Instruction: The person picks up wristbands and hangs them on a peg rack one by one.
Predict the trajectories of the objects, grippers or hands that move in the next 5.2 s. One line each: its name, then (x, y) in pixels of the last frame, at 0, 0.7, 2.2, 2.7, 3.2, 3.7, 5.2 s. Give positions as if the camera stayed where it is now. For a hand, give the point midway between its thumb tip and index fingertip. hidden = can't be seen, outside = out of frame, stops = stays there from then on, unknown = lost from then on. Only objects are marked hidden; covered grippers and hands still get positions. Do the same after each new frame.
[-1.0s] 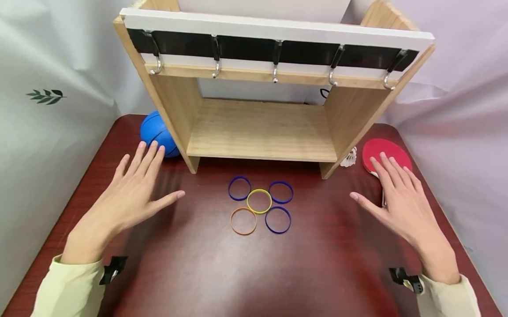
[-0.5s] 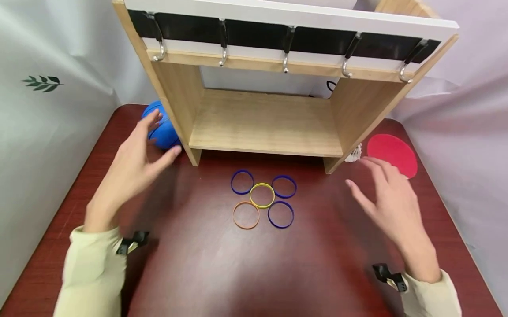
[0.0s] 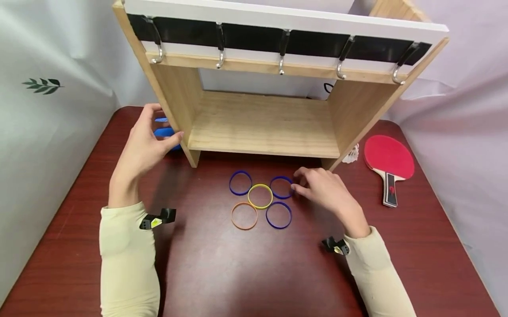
blue silicone wristband: (281, 187) (292, 190) (169, 85) (166, 78) (163, 80) stops
blue silicone wristband: (279, 215) (279, 215) (279, 215) (279, 215) (279, 215) (279, 215) (289, 197)
right hand: (291, 183) (295, 181) (191, 86) (186, 81) (196, 90) (260, 166) (289, 194)

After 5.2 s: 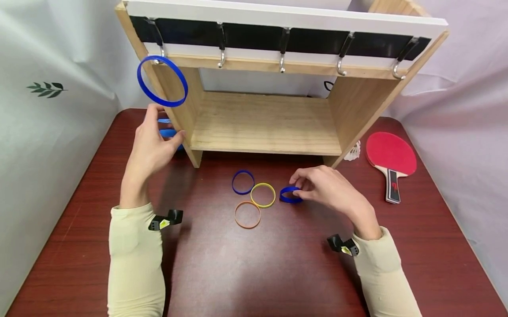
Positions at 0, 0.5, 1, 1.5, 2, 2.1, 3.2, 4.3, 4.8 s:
blue silicone wristband: (291, 195) (292, 196) (278, 176) (232, 83) (223, 77) stops
yellow silicone wristband: (263, 195) (263, 195) (263, 195) (263, 195) (263, 195) (263, 195) (263, 195) (277, 181) (278, 182)
right hand: (292, 191) (293, 197) (285, 175) (254, 89) (243, 81) (242, 82) (272, 188) (278, 179) (280, 180)

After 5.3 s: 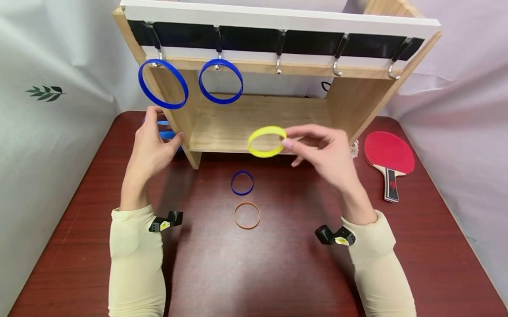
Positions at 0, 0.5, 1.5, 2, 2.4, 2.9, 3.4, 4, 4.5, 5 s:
yellow silicone wristband: (268, 142) (277, 82) (274, 86) stops
blue silicone wristband: (242, 183) (242, 183) (242, 183) (242, 183) (242, 183) (241, 183) (254, 183) (260, 181) (261, 182) (265, 182)
right hand: (283, 139) (298, 88) (299, 95) (287, 128) (251, 172) (248, 185) (255, 176) (260, 181) stops

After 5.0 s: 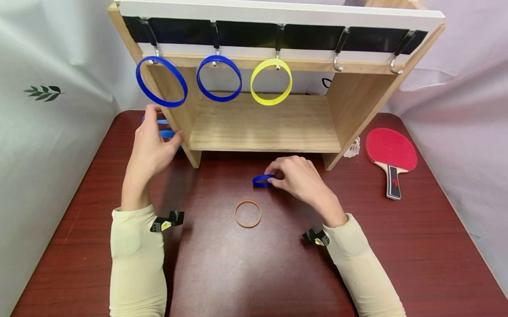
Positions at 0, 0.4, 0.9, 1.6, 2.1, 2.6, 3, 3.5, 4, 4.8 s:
blue silicone wristband: (265, 180) (262, 176) (295, 127) (335, 82) (332, 84) (330, 87) stops
orange silicone wristband: (248, 214) (248, 214) (248, 214) (248, 214) (248, 214) (248, 214) (248, 214) (248, 214) (254, 213) (268, 194)
right hand: (264, 179) (264, 174) (315, 125) (354, 90) (351, 92) (344, 97) (315, 127) (251, 201) (260, 203) (267, 192)

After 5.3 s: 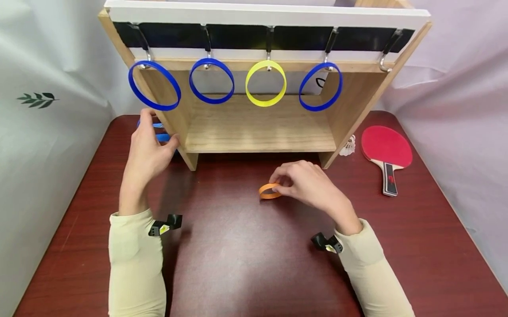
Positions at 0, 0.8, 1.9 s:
orange silicone wristband: (271, 191) (396, 86) (378, 88)
right hand: (269, 188) (404, 100) (384, 101)

